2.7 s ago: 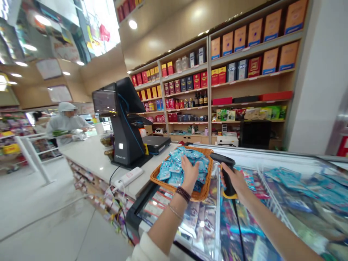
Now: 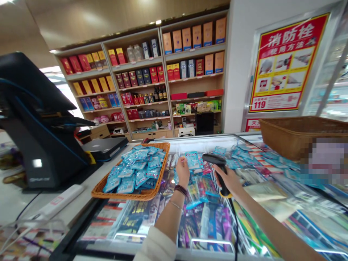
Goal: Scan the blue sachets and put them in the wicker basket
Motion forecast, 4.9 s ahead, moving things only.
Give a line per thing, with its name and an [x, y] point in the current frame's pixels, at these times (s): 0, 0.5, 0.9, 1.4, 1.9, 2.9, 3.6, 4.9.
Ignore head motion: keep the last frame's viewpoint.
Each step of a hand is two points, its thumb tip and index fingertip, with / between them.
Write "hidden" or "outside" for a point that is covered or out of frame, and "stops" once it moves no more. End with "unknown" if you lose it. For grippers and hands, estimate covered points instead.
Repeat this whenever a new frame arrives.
black and yellow barcode scanner: [219, 170] [215, 174] [216, 173] [192, 160] [208, 167] [214, 172] [208, 174] [208, 173]
blue sachet: [192, 160] [189, 158] [189, 158] [150, 150] hidden hidden hidden hidden
left hand: [185, 158]/[187, 160] [183, 158]/[184, 160] [183, 156]/[184, 159] [146, 150]/[146, 148] [181, 172]/[176, 161] [184, 167]/[183, 159] [182, 162]/[173, 148] [184, 164]/[181, 166]
right hand: [212, 165]/[217, 175] [208, 171]/[215, 181] [209, 170]/[215, 180] [184, 156]/[188, 162] [201, 162]/[204, 169] [208, 167]/[212, 177] [202, 174]/[208, 184] [202, 173]/[208, 184]

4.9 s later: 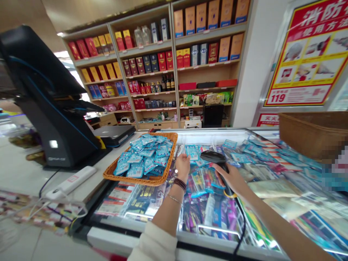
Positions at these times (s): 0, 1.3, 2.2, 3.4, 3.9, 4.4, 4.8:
black and yellow barcode scanner: [219, 165] [211, 155] [237, 157] [230, 165] [229, 165] [229, 165] [222, 161]
blue sachet: hidden hidden [194, 154] [201, 149] [200, 148] [193, 141] [188, 135]
right hand: [212, 164]/[218, 175] [204, 149]/[207, 155] [230, 150]/[231, 156] [223, 161]/[228, 173] [222, 163]/[228, 175] [222, 163]/[228, 174] [215, 156]/[219, 167]

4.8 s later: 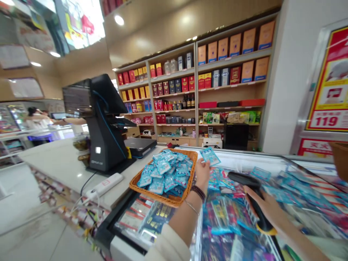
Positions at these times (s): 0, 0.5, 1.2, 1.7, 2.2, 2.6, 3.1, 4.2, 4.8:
black and yellow barcode scanner: [253, 194] [226, 172] outside [343, 211] [257, 196] [254, 196] [252, 197] [236, 177] hidden
blue sachet: [210, 156] [182, 160] hidden hidden hidden hidden hidden hidden hidden
blue sachet: hidden hidden [268, 174] [248, 180] [222, 174] [220, 173] [219, 172] [167, 155] hidden
left hand: [211, 159]/[207, 160] [186, 159]/[177, 152] [293, 200]/[286, 186] [256, 185]/[244, 179] [224, 178]/[219, 178] [221, 176]/[217, 176] [220, 176]/[216, 175] [171, 160]/[168, 154] [255, 188]/[256, 179]
right hand: [242, 186]/[248, 200] [218, 165]/[222, 172] outside [329, 197]/[325, 207] [249, 193]/[257, 208] [247, 193]/[254, 208] [245, 194]/[252, 209] [227, 170]/[231, 176] unknown

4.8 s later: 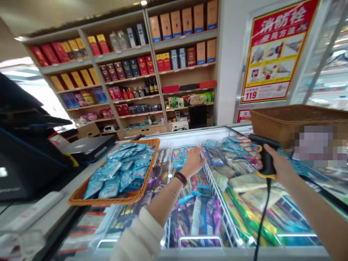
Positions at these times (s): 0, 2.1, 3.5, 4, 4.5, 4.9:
black and yellow barcode scanner: hidden [199, 164] [197, 156] [215, 157] [228, 159] [220, 162]
blue sachet: hidden [176, 156] [156, 144] [137, 152] hidden hidden
left hand: [204, 159]/[205, 151] [179, 160]/[175, 159] [158, 148]/[156, 146] [141, 147]/[135, 142] [197, 167]/[189, 161] [193, 161]/[192, 160]

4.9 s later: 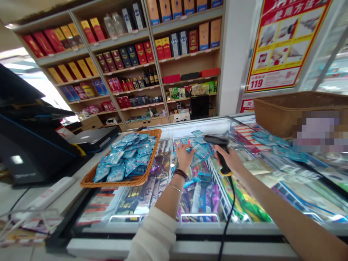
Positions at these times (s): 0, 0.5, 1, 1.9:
black and yellow barcode scanner: [220, 149] [214, 152] [208, 155] [210, 147]
blue sachet: [191, 147] [191, 145] [191, 144] [184, 143]
left hand: [194, 149]/[193, 148] [187, 143]/[188, 144] [185, 143]/[187, 144] [177, 140]/[178, 141]
right hand: [214, 145]/[216, 151] [207, 151]/[213, 160] [202, 156]/[210, 164] [203, 142]/[207, 148]

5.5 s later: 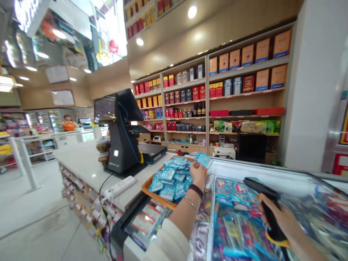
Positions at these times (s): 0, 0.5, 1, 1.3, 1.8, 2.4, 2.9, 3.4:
black and yellow barcode scanner: [267, 205] [286, 210] [308, 215] [322, 219] [309, 218] [289, 219] [284, 217] [283, 218]
blue sachet: [203, 159] [196, 167] hidden hidden hidden hidden hidden hidden
blue sachet: hidden hidden [246, 188] [260, 194] [252, 201] [237, 182] stops
left hand: [203, 164]/[198, 162] [207, 171]/[201, 167] [250, 197]/[245, 190] [267, 204]/[259, 194] [251, 201]/[243, 199] [239, 188]/[232, 186] stops
right hand: [256, 194]/[262, 206] [274, 196]/[279, 209] unknown

